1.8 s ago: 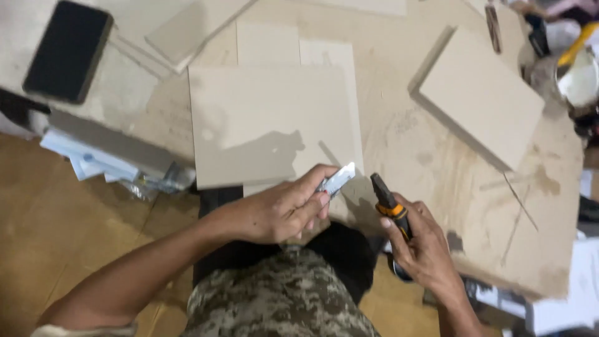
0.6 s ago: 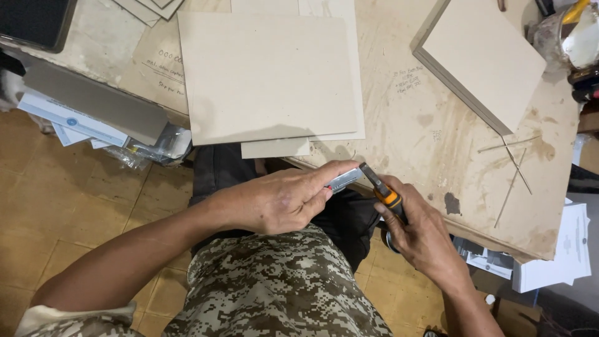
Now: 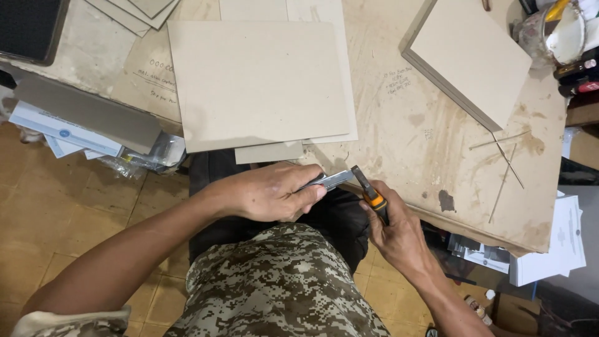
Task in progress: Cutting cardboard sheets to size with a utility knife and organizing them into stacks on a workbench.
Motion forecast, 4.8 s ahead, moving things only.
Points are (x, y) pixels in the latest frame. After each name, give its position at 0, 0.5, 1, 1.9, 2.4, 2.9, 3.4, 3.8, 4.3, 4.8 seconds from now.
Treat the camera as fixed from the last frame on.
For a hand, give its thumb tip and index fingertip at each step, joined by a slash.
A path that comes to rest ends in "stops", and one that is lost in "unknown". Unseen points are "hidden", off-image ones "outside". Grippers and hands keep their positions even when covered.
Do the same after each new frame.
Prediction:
grey utility knife: (326, 183) (324, 189) (313, 184) (266, 155) (293, 161) (297, 158) (402, 153) (419, 154) (426, 161) (426, 161)
orange and black pliers: (373, 198) (370, 204) (352, 212) (300, 201) (431, 165) (440, 151) (468, 167) stops
bundle of large cardboard sheets: (259, 84) (259, 84) (259, 84) (259, 84) (259, 84) (259, 84) (259, 84) (264, 85) (273, 80) (430, 24)
left hand: (316, 188)/(319, 192) (309, 195)/(322, 194) (307, 193)/(297, 207) (262, 167)/(277, 165) (293, 175)/(291, 186) (299, 173)/(303, 178) (318, 106)/(316, 71) (270, 80)/outside (273, 60)/(254, 30) outside
right hand: (362, 208)/(368, 183) (360, 215)/(365, 190) (343, 222)/(338, 213) (301, 217)/(302, 208) (421, 171)/(431, 159) (416, 166)/(439, 146) (396, 171)/(393, 167) (418, 163)/(432, 155) (399, 171)/(415, 155) (395, 117)/(388, 135)

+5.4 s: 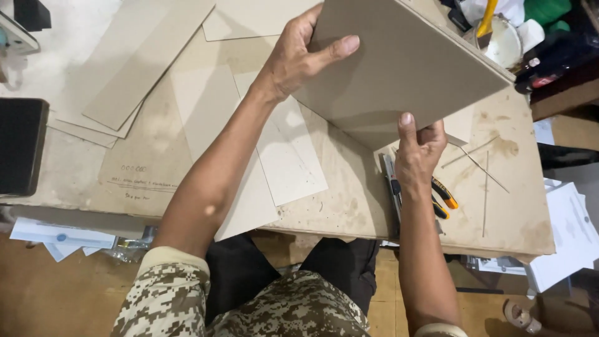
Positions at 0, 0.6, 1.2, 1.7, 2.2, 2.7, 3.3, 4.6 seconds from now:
bundle of large cardboard sheets: (398, 70) (408, 61) (404, 59) (397, 67) (398, 69) (389, 75) (397, 74) (395, 98)
left hand: (359, 42)/outside (363, 49)/(362, 17) (372, 38)/(361, 9) (374, 42)/(368, 30) (388, 44)/(352, 21) (374, 49)/(370, 41) (363, 53)/(365, 34) (361, 24)/outside
right hand: (406, 115)/(416, 126) (407, 113)/(417, 133) (417, 100)/(462, 85) (414, 112)/(418, 101) (413, 117)/(414, 110) (404, 118)/(404, 110) (404, 117)/(415, 103) (442, 87)/(444, 58)

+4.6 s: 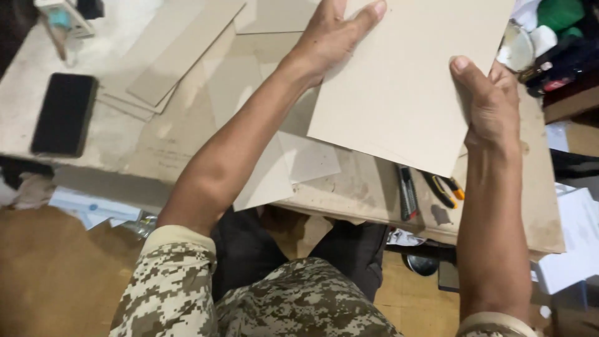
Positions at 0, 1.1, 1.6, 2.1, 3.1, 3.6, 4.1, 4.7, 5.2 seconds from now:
grey utility knife: (406, 190) (406, 190) (406, 190) (406, 190) (406, 190) (406, 190) (401, 168) (411, 163) (425, 156)
bundle of large cardboard sheets: (412, 70) (404, 87) (403, 89) (390, 76) (389, 76) (392, 97) (342, 103) (467, 139) (474, 162)
left hand: (383, 4)/outside (378, 18)/outside (373, 15)/outside (353, 14)/outside (352, 18)/(347, 1) (369, 26)/(360, 1) (303, 44)/(286, 13) (404, 136)/(391, 110) (396, 171)/(400, 151)
right hand: (456, 61)/(458, 39) (460, 74)/(465, 52) (462, 75)/(456, 61) (358, 165)/(360, 163) (471, 176)/(446, 179) (476, 128)/(444, 110) (399, 181)/(402, 167) (463, 185)/(477, 196) (466, 207)/(471, 223)

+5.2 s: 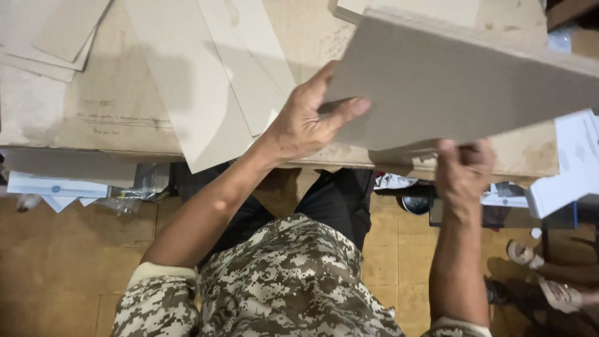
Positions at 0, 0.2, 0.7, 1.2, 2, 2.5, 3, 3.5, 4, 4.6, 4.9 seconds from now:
bundle of large cardboard sheets: (454, 89) (506, 94) (507, 118) (462, 78) (422, 101) (376, 73) (374, 88) (377, 84) (377, 83) (419, 70) (414, 84)
left hand: (360, 110)/(365, 85) (347, 115)/(347, 61) (328, 200)/(330, 151) (352, 115)/(332, 32) (347, 120)/(338, 96) (185, 73)/(154, 35) outside (3, 94)/outside (318, 88)/(323, 42) (337, 91)/(333, 71) (338, 111)/(337, 80)
right hand: (448, 143)/(454, 161) (535, 152)/(534, 173) (550, 177)/(543, 205) (452, 147)/(468, 165) (417, 140)/(426, 152) (413, 125)/(428, 120) (402, 133)/(415, 109) (408, 131)/(416, 104) (433, 134)/(452, 154) (421, 126)/(424, 112) (412, 131)/(421, 135)

